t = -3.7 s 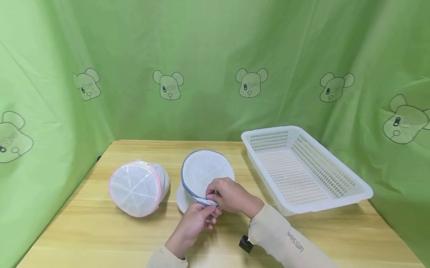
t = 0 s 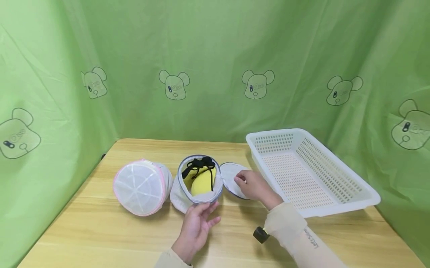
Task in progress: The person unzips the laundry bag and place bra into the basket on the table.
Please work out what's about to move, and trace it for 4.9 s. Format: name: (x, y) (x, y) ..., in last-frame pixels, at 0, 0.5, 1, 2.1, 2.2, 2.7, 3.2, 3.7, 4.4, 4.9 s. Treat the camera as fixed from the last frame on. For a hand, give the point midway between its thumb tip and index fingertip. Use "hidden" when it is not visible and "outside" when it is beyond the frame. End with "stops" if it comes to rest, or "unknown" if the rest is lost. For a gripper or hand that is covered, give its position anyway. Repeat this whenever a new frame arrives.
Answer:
white mesh laundry bag with blue trim: (199, 185) (201, 188) (203, 190) (208, 192) (208, 192) (207, 192) (209, 191) stops
left hand: (221, 197) (228, 204) (203, 202) (207, 195) (207, 195) (208, 197) (208, 198) (208, 198) (204, 191) (203, 190)
right hand: (245, 178) (228, 177) (225, 180) (208, 190) (208, 192) (211, 195) (212, 188) (212, 188) (213, 182) (215, 180)

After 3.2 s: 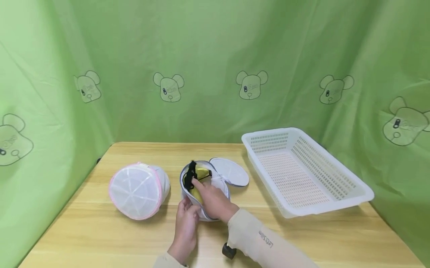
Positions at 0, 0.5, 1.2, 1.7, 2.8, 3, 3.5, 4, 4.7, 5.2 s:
yellow bra with black straps: (198, 182) (199, 184) (199, 183) (200, 183) (200, 183) (201, 183) (202, 181) (205, 180) (209, 170) (212, 166)
left hand: (205, 199) (205, 199) (201, 192) (200, 191) unknown
right hand: (208, 189) (209, 189) (210, 183) (211, 180) (213, 174) (213, 174) (213, 171) (214, 168) (221, 159) (225, 156)

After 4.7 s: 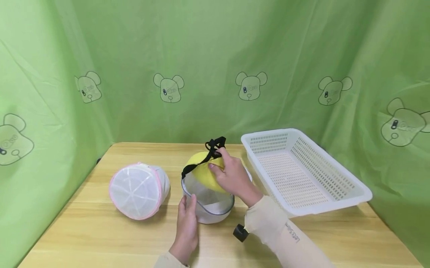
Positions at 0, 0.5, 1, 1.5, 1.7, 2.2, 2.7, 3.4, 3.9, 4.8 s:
yellow bra with black straps: (209, 169) (212, 165) (216, 163) (223, 161) (227, 159) (235, 156) (245, 153) (255, 152) (259, 152) (271, 151)
right hand: (221, 159) (225, 156) (229, 154) (238, 151) (242, 150) (251, 146) (260, 143) (271, 143) (277, 144) (287, 141)

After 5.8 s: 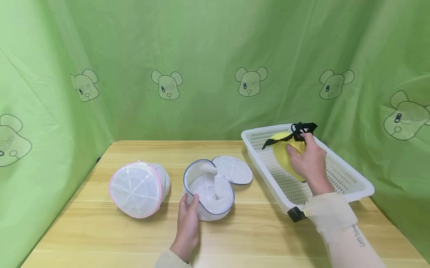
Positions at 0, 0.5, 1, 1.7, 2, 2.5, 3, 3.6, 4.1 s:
white mesh laundry bag with blue trim: hidden hidden (209, 190) (209, 188) (209, 188) (210, 185) (212, 180) stops
yellow bra with black straps: (290, 153) (297, 158) (300, 161) (292, 172) stops
right hand: (303, 140) (310, 146) (311, 148) (306, 147) (302, 147) (288, 148) (268, 146) (249, 150) (234, 165)

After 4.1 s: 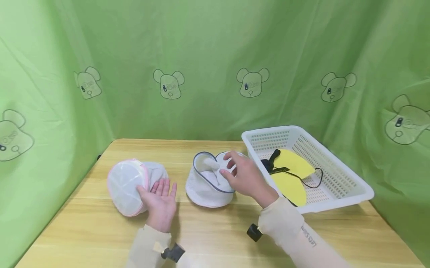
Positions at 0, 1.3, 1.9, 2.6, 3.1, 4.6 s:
white mesh laundry bag with blue trim: (210, 181) (209, 166) (208, 162) (225, 168) (230, 172) (230, 172)
white mesh laundry bag with pink trim: (136, 188) (157, 172) (162, 172) (175, 181) stops
left hand: (160, 182) (179, 176) (179, 178) (182, 183) (185, 175) (203, 183)
right hand: (233, 165) (215, 202) (216, 189) (209, 185) (210, 189) (212, 192)

